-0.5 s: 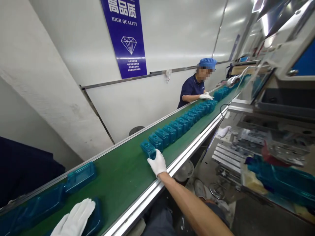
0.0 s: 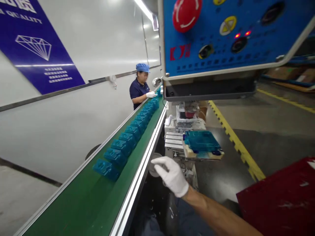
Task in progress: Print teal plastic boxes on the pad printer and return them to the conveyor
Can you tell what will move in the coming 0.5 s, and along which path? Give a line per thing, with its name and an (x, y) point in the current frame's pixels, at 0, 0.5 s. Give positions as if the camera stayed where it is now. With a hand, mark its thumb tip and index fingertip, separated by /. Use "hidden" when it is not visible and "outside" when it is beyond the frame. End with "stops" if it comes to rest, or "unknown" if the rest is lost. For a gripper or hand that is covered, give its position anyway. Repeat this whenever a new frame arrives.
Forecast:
teal plastic box: (202, 142) (218, 128)
teal plastic box: (115, 220) (168, 137)
right hand: (156, 167)/(153, 163) (216, 137)/(221, 130)

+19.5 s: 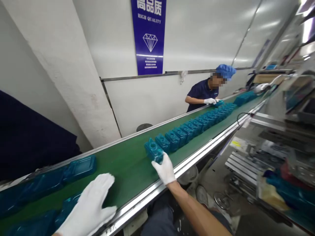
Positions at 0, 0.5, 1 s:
teal plastic box: (154, 151) (158, 145) (158, 145)
teal plastic box: (294, 195) (294, 195) outside
teal plastic box: (70, 208) (157, 192) (283, 169)
right hand: (154, 161)/(157, 153) (209, 180)/(205, 175) outside

